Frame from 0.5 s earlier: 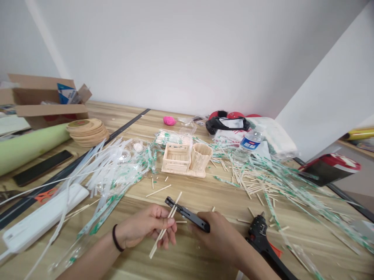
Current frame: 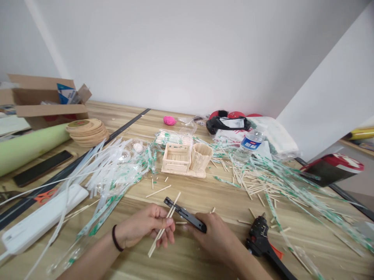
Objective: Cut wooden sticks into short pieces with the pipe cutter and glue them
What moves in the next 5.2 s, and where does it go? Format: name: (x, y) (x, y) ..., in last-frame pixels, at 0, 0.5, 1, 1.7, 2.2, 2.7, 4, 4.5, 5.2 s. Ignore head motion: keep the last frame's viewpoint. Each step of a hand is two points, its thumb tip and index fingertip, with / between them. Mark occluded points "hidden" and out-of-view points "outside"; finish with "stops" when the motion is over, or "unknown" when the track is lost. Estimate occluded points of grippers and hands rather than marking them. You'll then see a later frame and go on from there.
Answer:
black pipe cutter: (186, 215) (186, 213) (192, 213) (192, 215) (191, 214) (192, 211) (198, 188) (199, 210) (193, 228)
pair of wooden sticks: (164, 226) (164, 223) (172, 232) (177, 230) (176, 232) (174, 232) (172, 225) (172, 225) (170, 236)
left hand: (177, 220)/(173, 232) (177, 218)/(173, 231) (185, 225)/(183, 241) (187, 227)/(186, 240) (186, 225)/(185, 238) (185, 224)/(185, 241) (181, 211)/(184, 221) (184, 222)/(186, 236) (183, 242)/(183, 259)
right hand: (188, 224)/(191, 232) (190, 221)/(198, 229) (203, 217)/(206, 220) (190, 221)/(207, 228) (195, 208)/(206, 228) (205, 227)/(208, 217) (195, 199)/(202, 217) (212, 218)/(211, 214) (213, 233)/(208, 222)

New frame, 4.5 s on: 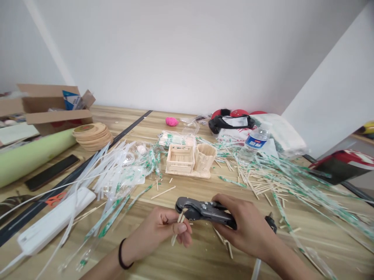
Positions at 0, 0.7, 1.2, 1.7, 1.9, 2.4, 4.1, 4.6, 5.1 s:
black pipe cutter: (205, 212) (200, 229) (199, 228) (198, 230) (199, 231) (199, 218) (258, 190) (258, 191) (257, 199)
pair of wooden sticks: (178, 227) (177, 238) (178, 237) (176, 241) (177, 243) (173, 234) (164, 202) (165, 204) (172, 212)
left hand: (190, 223)/(193, 238) (190, 244)/(191, 261) (193, 247)/(192, 264) (192, 248)/(195, 277) (194, 249)/(195, 279) (189, 229)/(190, 242) (166, 193)/(169, 189) (167, 195)/(169, 190) (173, 202)/(174, 198)
right hand: (218, 219)/(217, 215) (220, 234)/(215, 224) (217, 235)/(213, 225) (215, 237)/(209, 226) (217, 237)/(213, 228) (212, 221)/(217, 220) (255, 199)/(269, 196) (240, 186)/(243, 178) (184, 237)/(189, 242)

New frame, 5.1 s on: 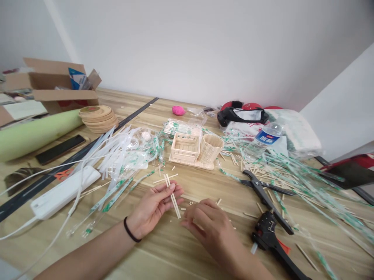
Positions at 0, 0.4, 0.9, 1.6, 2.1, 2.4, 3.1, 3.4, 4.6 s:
pair of wooden sticks: (173, 196) (174, 199) (182, 214) (184, 220) (184, 221) (183, 221) (181, 217) (180, 214) (182, 201)
left hand: (175, 187)/(177, 184) (178, 189)/(180, 189) (190, 205)/(194, 210) (191, 213)/(194, 216) (191, 202)/(193, 210) (189, 205)/(192, 212) (188, 202)/(192, 200) (186, 197)/(190, 194) (185, 197)/(189, 200)
right hand: (184, 220)/(188, 225) (183, 222)/(188, 227) (183, 238)/(186, 196) (181, 236)/(181, 211) (180, 242)/(183, 218) (181, 246)/(198, 215) (182, 241)/(200, 217) (183, 233)/(189, 216) (193, 211)/(189, 217)

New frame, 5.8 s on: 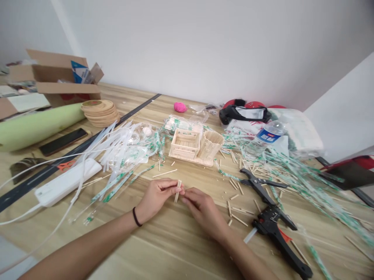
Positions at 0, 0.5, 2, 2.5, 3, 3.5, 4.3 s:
black pipe cutter: (262, 189) (262, 189) (262, 189) (266, 189) (271, 157) (294, 164) (257, 181)
right hand: (183, 199)/(177, 202) (177, 202)/(174, 206) (271, 190)/(271, 183) (259, 184)/(264, 182) (264, 161)/(282, 153) (281, 158)/(261, 156) (246, 175)/(234, 167)

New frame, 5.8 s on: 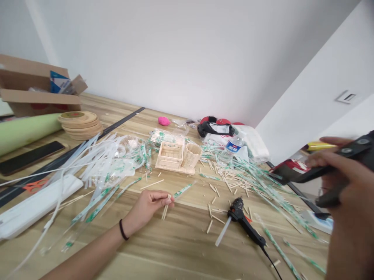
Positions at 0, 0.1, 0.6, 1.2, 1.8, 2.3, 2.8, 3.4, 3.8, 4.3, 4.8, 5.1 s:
black pipe cutter: (268, 165) (289, 166) (211, 196) (287, 180) (196, 223) (191, 231) (190, 237) (191, 241) (190, 244) (190, 245) (189, 241) (190, 239)
pair of wooden sticks: (166, 207) (167, 208) (171, 211) (174, 219) (171, 225) (172, 230) (169, 236) (170, 237) stops
left hand: (172, 199)/(176, 202) (172, 199)/(176, 203) (174, 203)/(179, 203) (179, 213)/(182, 220) (182, 219)/(181, 226) (185, 226)/(168, 210) (186, 232)/(168, 216) (186, 235)/(168, 218) (186, 238)/(168, 222) (186, 240)/(168, 225) (188, 228)/(168, 221) (187, 227)/(169, 219)

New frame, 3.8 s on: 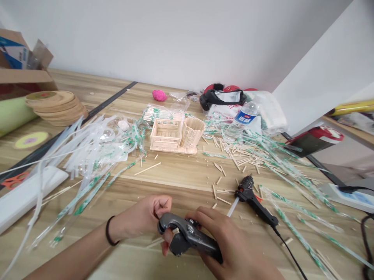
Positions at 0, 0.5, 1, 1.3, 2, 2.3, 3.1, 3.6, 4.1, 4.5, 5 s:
black pipe cutter: (189, 236) (189, 236) (188, 232) (189, 229) (188, 233) (187, 237) (192, 230) (191, 231) (196, 226) (193, 232) (191, 233)
left hand: (181, 238)/(161, 216) (181, 240)/(161, 218) (183, 226)/(161, 214) (183, 224)/(162, 212) (184, 238)/(158, 214) (184, 238)/(159, 217) (180, 232)/(160, 211) (184, 226)/(160, 213) (183, 231)/(160, 209) (185, 231)/(159, 208) (182, 232)/(161, 212)
right hand: (212, 255)/(187, 229) (211, 255)/(188, 231) (207, 251)/(191, 235) (207, 247)/(194, 233) (203, 250)/(187, 227) (203, 253)/(188, 233) (211, 249)/(195, 234) (204, 251)/(192, 239) (208, 245)/(198, 236) (208, 250)/(194, 233) (206, 249)/(194, 235)

